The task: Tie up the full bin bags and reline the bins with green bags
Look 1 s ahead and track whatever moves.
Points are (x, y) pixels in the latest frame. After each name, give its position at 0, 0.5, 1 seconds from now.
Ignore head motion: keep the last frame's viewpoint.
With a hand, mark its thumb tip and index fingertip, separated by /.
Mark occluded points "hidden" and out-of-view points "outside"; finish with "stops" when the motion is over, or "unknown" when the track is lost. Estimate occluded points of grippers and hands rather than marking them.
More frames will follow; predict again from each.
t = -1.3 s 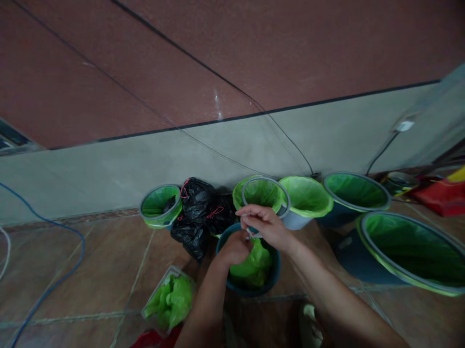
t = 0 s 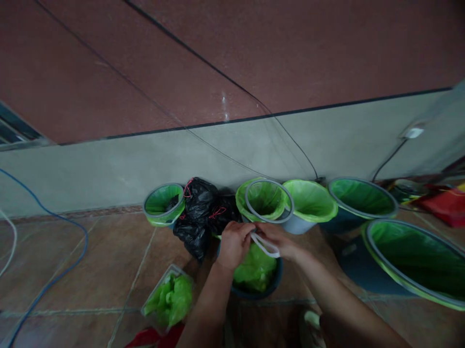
left hand: (249, 235)/(258, 232) (245, 229)/(249, 232) (239, 226)/(240, 235)
right hand: (253, 237)/(250, 238) (260, 228)/(256, 232) (258, 228)/(254, 233)

